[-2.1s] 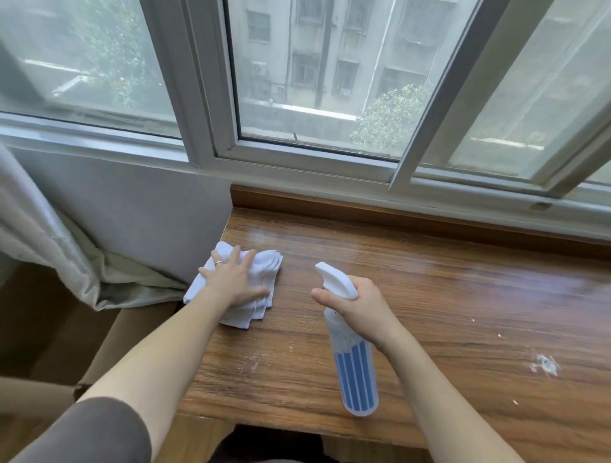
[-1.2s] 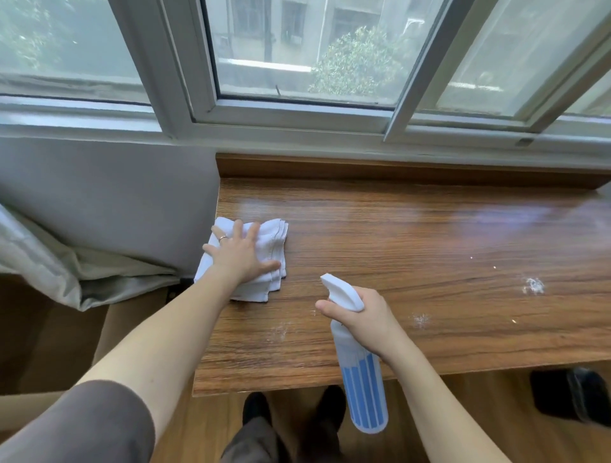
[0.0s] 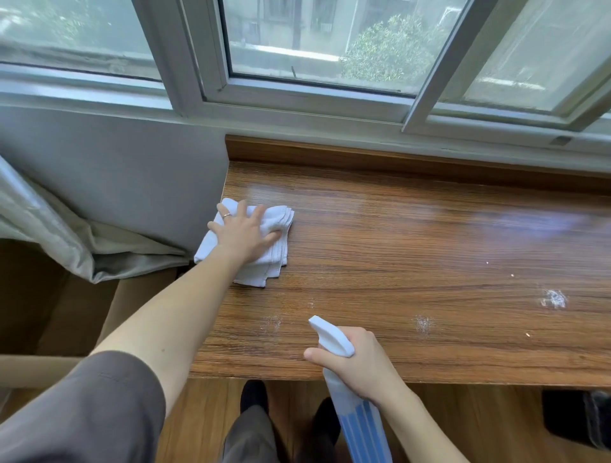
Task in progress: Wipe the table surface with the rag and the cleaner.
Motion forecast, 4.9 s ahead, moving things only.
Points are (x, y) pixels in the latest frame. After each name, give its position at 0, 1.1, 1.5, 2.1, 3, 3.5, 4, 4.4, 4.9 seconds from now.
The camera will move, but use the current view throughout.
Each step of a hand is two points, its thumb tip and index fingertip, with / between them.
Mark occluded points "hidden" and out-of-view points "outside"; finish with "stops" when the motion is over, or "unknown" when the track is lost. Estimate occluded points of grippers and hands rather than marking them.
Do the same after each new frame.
white folded rag: (247, 242) (257, 250) (256, 286) (250, 286) (237, 334) (241, 311) (250, 337) (257, 288) (259, 351)
spray bottle of blue cleaner: (350, 399) (349, 366) (353, 370) (359, 383) (349, 399) (361, 399) (377, 392) (375, 387) (386, 403)
left hand: (280, 230)/(262, 212) (289, 235)/(271, 216) (290, 270)/(273, 253) (285, 269)/(265, 252) (271, 315)/(251, 298) (275, 294)/(253, 282) (285, 318)/(261, 305) (291, 269)/(272, 250) (295, 341)/(273, 321)
right hand: (305, 350)/(343, 358) (310, 311)/(343, 326) (316, 312)/(346, 327) (316, 323)/(354, 338) (306, 337)/(337, 353) (320, 336)/(352, 354) (334, 332)/(366, 348) (335, 327)/(370, 343) (341, 343)/(376, 359)

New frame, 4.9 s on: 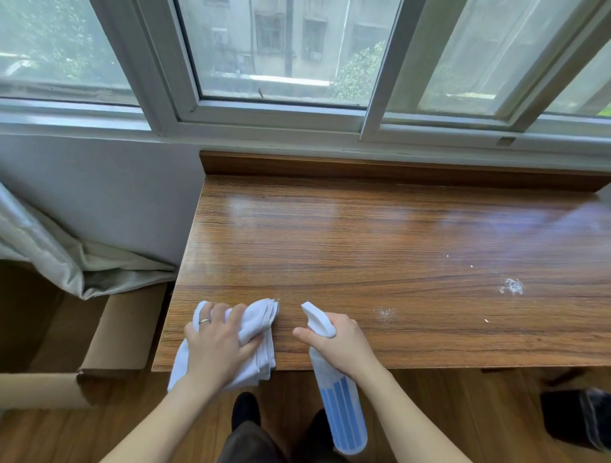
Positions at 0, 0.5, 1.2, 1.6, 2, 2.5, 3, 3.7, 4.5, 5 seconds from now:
white folded rag: (225, 344) (227, 298) (225, 309) (238, 279) (251, 302) (254, 333) (255, 315) (257, 306) (260, 342) (264, 314)
spray bottle of blue cleaner: (335, 379) (337, 389) (339, 392) (341, 378) (340, 366) (344, 377) (344, 386) (348, 382) (354, 378) (355, 373)
left hand: (260, 333)/(241, 316) (258, 279)/(241, 266) (256, 288)/(239, 273) (266, 257)/(250, 248) (283, 289)/(265, 278) (290, 322)/(269, 303) (287, 307)/(267, 292) (291, 288)/(265, 279) (296, 326)/(271, 315) (299, 301)/(275, 286)
right hand: (295, 327)/(326, 339) (297, 335)/(327, 347) (302, 337)/(327, 352) (306, 324)/(331, 338) (309, 313)/(333, 330) (309, 324)/(333, 340) (309, 333)/(330, 348) (311, 330)/(338, 344) (317, 327)/(343, 341) (320, 321)/(343, 337)

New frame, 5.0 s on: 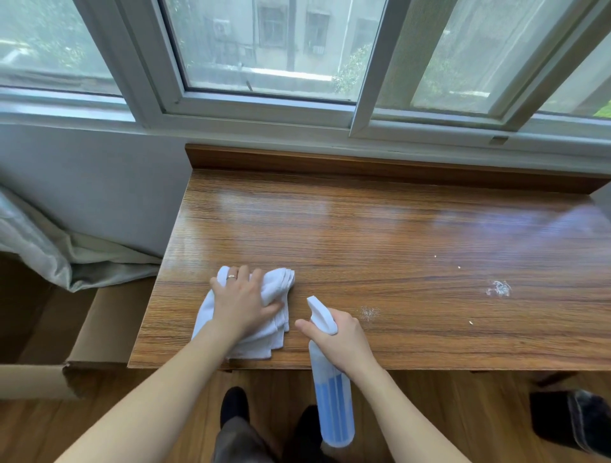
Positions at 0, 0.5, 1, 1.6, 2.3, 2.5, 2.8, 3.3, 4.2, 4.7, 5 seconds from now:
white folded rag: (244, 311) (243, 328) (247, 316) (244, 306) (239, 283) (238, 284) (242, 278) (256, 228) (264, 230) (265, 233) (264, 236)
spray bottle of blue cleaner: (330, 373) (338, 358) (339, 349) (333, 323) (325, 284) (327, 282) (330, 269) (333, 245) (336, 225) stops
left hand: (280, 299)/(257, 283) (280, 313)/(255, 301) (281, 302)/(258, 294) (280, 290)/(252, 281) (271, 270)/(248, 262) (271, 269)/(249, 261) (275, 262)/(253, 254) (288, 216)/(265, 211) (300, 221)/(273, 210) (301, 228)/(277, 212) (297, 228)/(275, 218)
right hand: (297, 320)/(321, 336) (303, 306)/(332, 319) (305, 293)/(331, 307) (296, 271)/(326, 284) (293, 234)/(322, 243) (294, 234)/(323, 243) (297, 222)/(324, 233) (303, 203)/(326, 215) (304, 187)/(327, 199) stops

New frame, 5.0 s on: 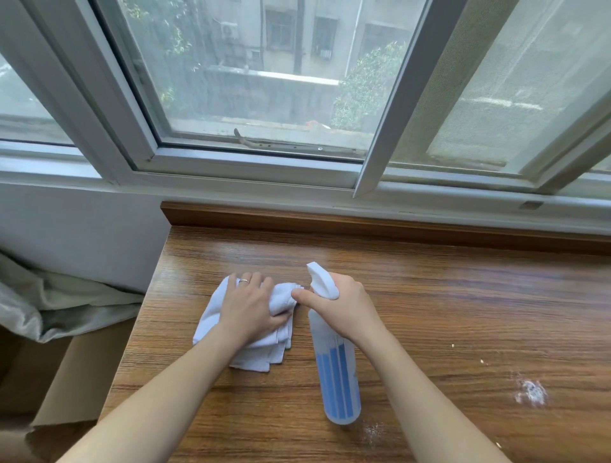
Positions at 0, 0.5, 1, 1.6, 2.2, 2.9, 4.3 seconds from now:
white folded rag: (248, 322) (254, 285) (251, 317) (258, 265) (256, 297) (260, 268) (262, 305)
spray bottle of blue cleaner: (334, 346) (336, 345) (332, 341) (335, 331) (336, 330) (346, 335) (366, 356)
left hand: (288, 311)/(263, 296) (288, 273)/(262, 259) (290, 301)/(265, 289) (291, 250)/(268, 238) (291, 284)/(272, 270) (291, 258)/(271, 248) (297, 289)/(275, 277)
right hand: (295, 290)/(323, 300) (298, 289)/(327, 302) (296, 284)/(325, 296) (300, 275)/(331, 291) (302, 272)/(327, 290) (312, 275)/(342, 291) (333, 288)/(360, 304)

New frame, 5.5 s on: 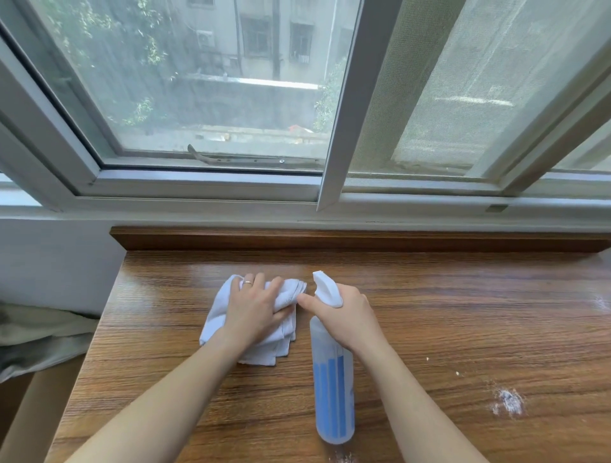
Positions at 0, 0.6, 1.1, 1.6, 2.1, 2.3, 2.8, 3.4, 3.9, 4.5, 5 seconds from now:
white folded rag: (253, 319) (260, 291) (259, 321) (262, 289) (257, 343) (257, 340) (267, 292) (257, 369) (267, 322) (257, 391) (261, 347)
spray bottle of blue cleaner: (331, 358) (337, 372) (338, 374) (337, 388) (342, 394) (344, 397) (355, 402) (353, 414) (357, 432) (367, 454) outside
left hand: (290, 303)/(275, 286) (294, 279)/(276, 264) (291, 306)/(276, 288) (295, 271)/(280, 257) (292, 330)/(280, 308) (294, 321)/(278, 303) (297, 271)/(283, 257) (293, 348)/(280, 327) (297, 306)/(281, 292) (295, 370)/(281, 348) (295, 331)/(279, 310)
right hand: (299, 294)/(321, 311) (302, 305)/(331, 322) (302, 308)/(326, 327) (299, 320)/(332, 338) (305, 322)/(325, 341) (304, 326)/(329, 346) (317, 327)/(348, 347) (314, 337)/(346, 358) (317, 351)/(353, 371) (321, 367)/(360, 389) (329, 404)/(369, 420)

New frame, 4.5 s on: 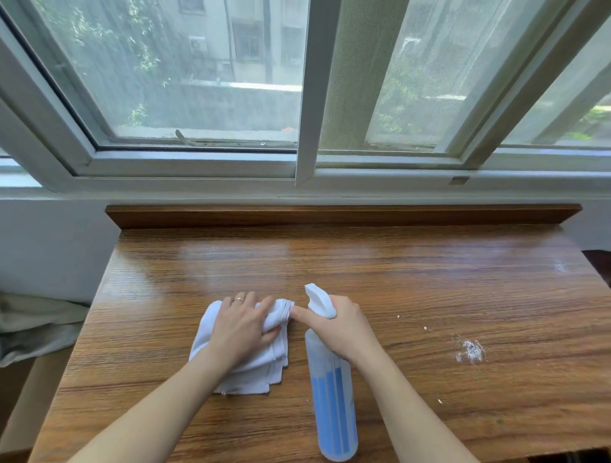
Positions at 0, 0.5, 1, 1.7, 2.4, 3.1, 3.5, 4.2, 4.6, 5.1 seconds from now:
white folded rag: (243, 345) (247, 310) (246, 314) (246, 314) (247, 330) (253, 337) (251, 356) (246, 385) (243, 400) (243, 425)
spray bottle of blue cleaner: (330, 373) (343, 406) (346, 436) outside outside outside outside outside outside outside
left hand: (277, 326)/(264, 309) (277, 295)/(263, 278) (275, 299)/(264, 269) (273, 297)/(266, 270) (280, 315)/(272, 290) (287, 317)/(276, 297) (284, 341)/(276, 319) (284, 366)/(268, 345) (282, 383)/(268, 359) (282, 398)/(264, 376)
right hand: (292, 307)/(325, 323) (299, 337)/(334, 349) (296, 366)/(334, 376) (286, 407)/(329, 420) (304, 397)/(340, 411) (306, 397)/(346, 412) (307, 406)/(339, 422) (309, 424)/(338, 440) (307, 429)/(335, 444) (323, 441)/(357, 456)

